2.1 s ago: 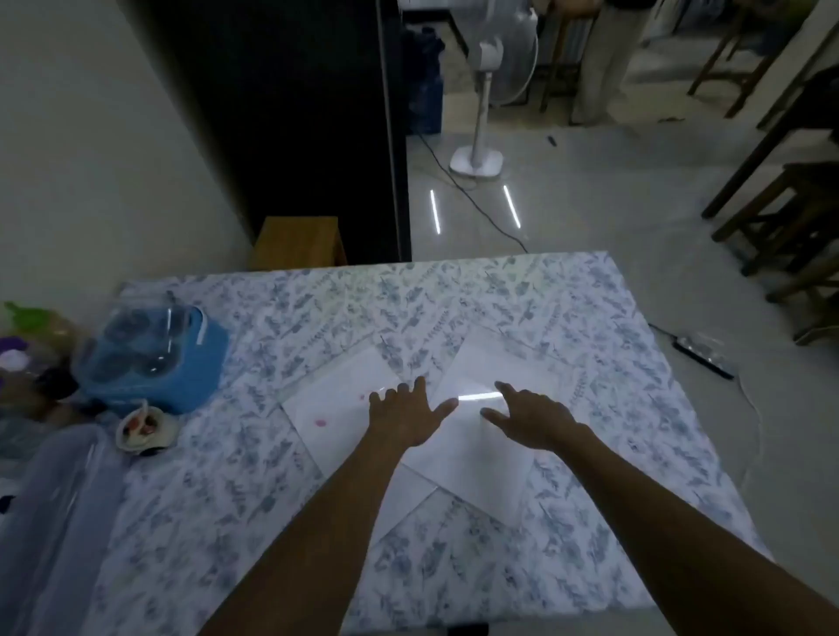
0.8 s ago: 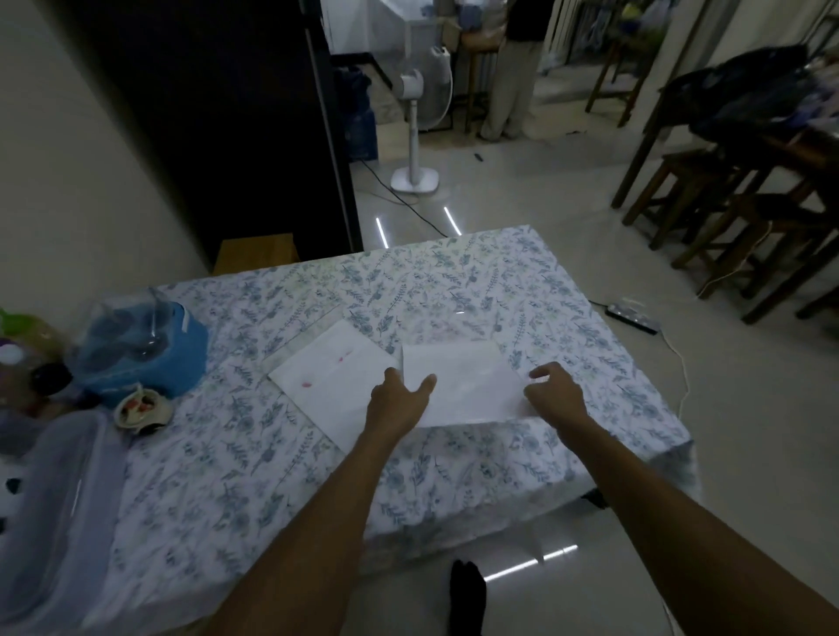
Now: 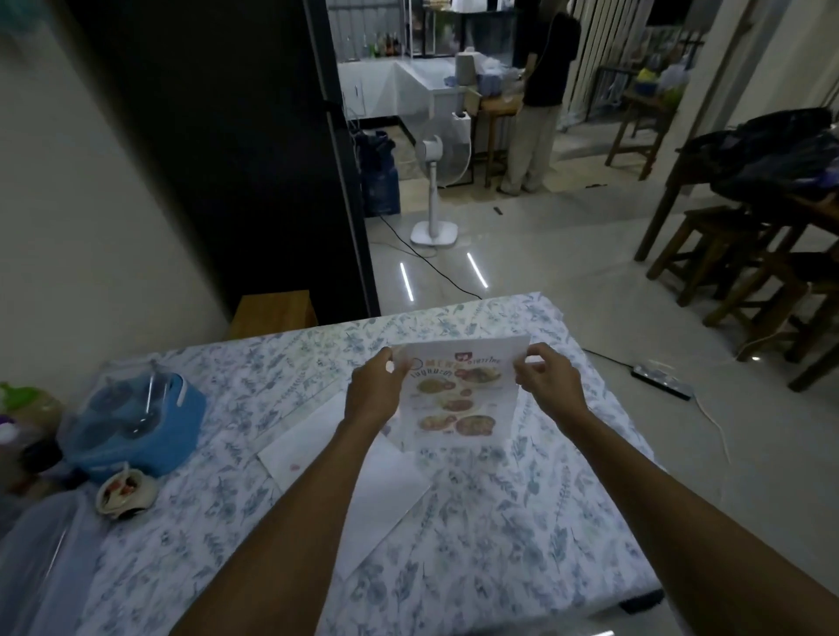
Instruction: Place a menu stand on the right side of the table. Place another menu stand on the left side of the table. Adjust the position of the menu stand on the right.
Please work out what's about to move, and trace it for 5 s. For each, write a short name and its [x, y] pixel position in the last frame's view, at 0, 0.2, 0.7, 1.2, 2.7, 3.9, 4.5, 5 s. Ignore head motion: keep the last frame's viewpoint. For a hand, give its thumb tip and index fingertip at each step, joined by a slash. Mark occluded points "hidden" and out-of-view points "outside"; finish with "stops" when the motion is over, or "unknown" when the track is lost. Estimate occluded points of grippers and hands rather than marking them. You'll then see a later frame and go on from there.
Thai food menu stand: [459, 392] [453, 374] [451, 367] stops
Chinese food menu stand: [361, 483] [361, 483] [361, 483] [361, 483] [260, 459] [275, 405] stops
left hand: [411, 356]/[402, 368] [402, 345]/[397, 350] [401, 338]/[389, 353] [367, 406]/[352, 411] [196, 488]/[161, 459] [201, 369]/[198, 374] [209, 346]/[201, 332] [397, 362]/[395, 355]
right hand: [515, 355]/[517, 356] [503, 330]/[504, 333] [494, 359]/[500, 351] [435, 428]/[458, 415] [319, 465]/[319, 449] [311, 339]/[319, 340] [336, 351]/[350, 337] [461, 378]/[471, 369]

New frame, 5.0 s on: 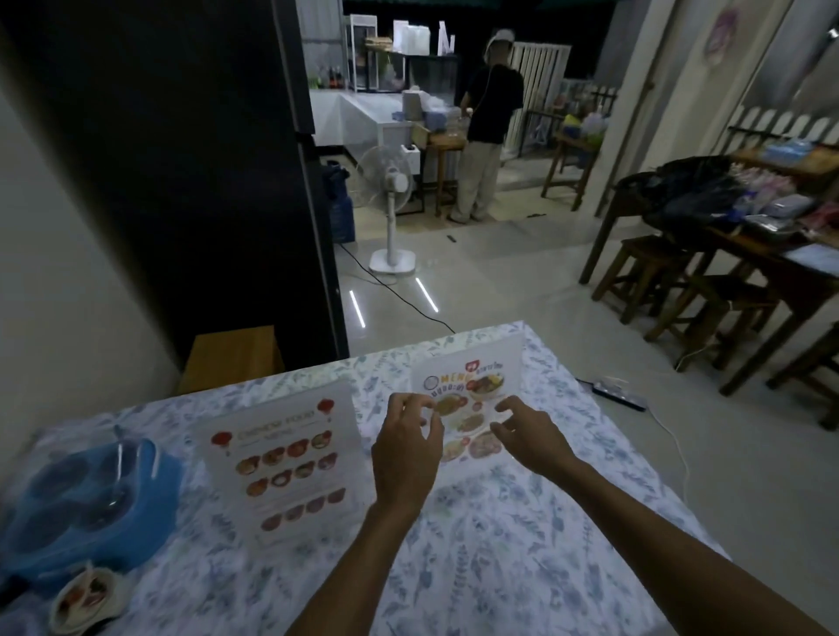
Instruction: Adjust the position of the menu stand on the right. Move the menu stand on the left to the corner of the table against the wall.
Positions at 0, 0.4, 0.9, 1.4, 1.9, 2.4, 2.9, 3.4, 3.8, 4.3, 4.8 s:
Thai food menu stand: [467, 409] [467, 409] [461, 408] [457, 419] [490, 356] [513, 288] [492, 295] [489, 295] [493, 293] stops
left hand: [437, 412]/[434, 405] [443, 438]/[417, 442] [457, 441]/[416, 435] [441, 475]/[424, 468] [460, 406]/[450, 400] [488, 332]/[480, 333] [479, 334]/[468, 333] [481, 339]/[469, 330] [481, 341]/[467, 329] [476, 358]/[459, 348] [444, 441]/[431, 440]
right hand: [495, 421]/[500, 411] [522, 423]/[532, 405] [502, 436]/[503, 423] [513, 445]/[511, 452] [531, 389]/[529, 392] [543, 321]/[541, 321] [529, 321]/[530, 327] [530, 331]/[532, 334] [534, 337]/[540, 329] [511, 353]/[520, 343] [446, 427]/[454, 413]

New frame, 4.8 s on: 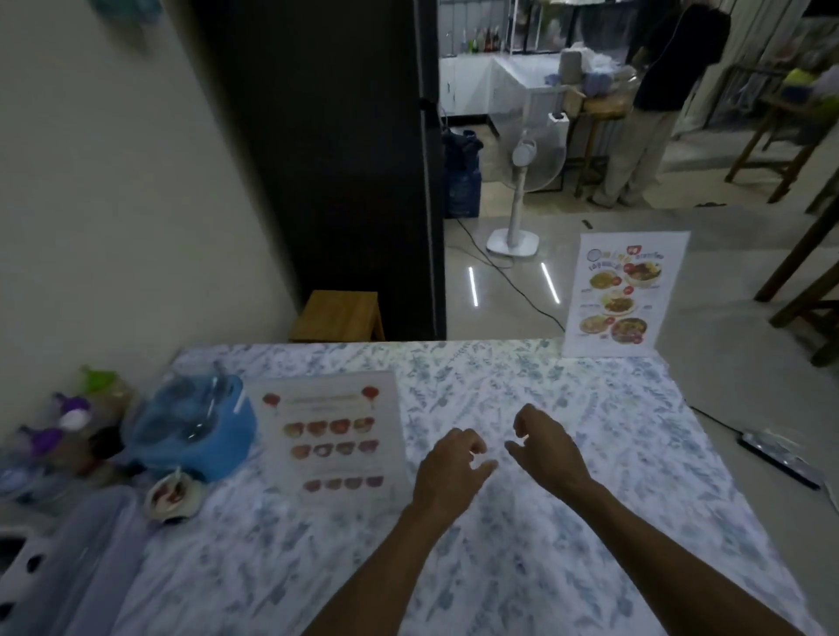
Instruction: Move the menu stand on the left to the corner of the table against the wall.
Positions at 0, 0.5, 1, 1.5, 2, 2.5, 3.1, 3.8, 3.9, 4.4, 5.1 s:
Chinese food menu stand: [332, 442] [332, 442] [337, 436] [335, 390] [261, 269] [192, 290] [189, 301] [185, 296] [182, 300] [173, 306] [168, 303]
left hand: [492, 465]/[478, 458] [302, 537]/[264, 517] [316, 505]/[306, 481] [310, 452]/[305, 448] [231, 327]/[232, 323] [175, 338]/[169, 340] [163, 344]/[162, 349] [162, 336]/[154, 346] [162, 338]/[153, 346] [164, 340]/[155, 343] [169, 350]/[160, 350]
right hand: [502, 447]/[514, 434] [397, 529]/[406, 508] [401, 493]/[405, 495] [391, 454]/[391, 449] [302, 336]/[307, 331] [239, 341]/[241, 338] [244, 353]/[251, 350] [237, 354]/[243, 348] [234, 356]/[241, 351] [227, 365]/[236, 360] [222, 362]/[234, 355]

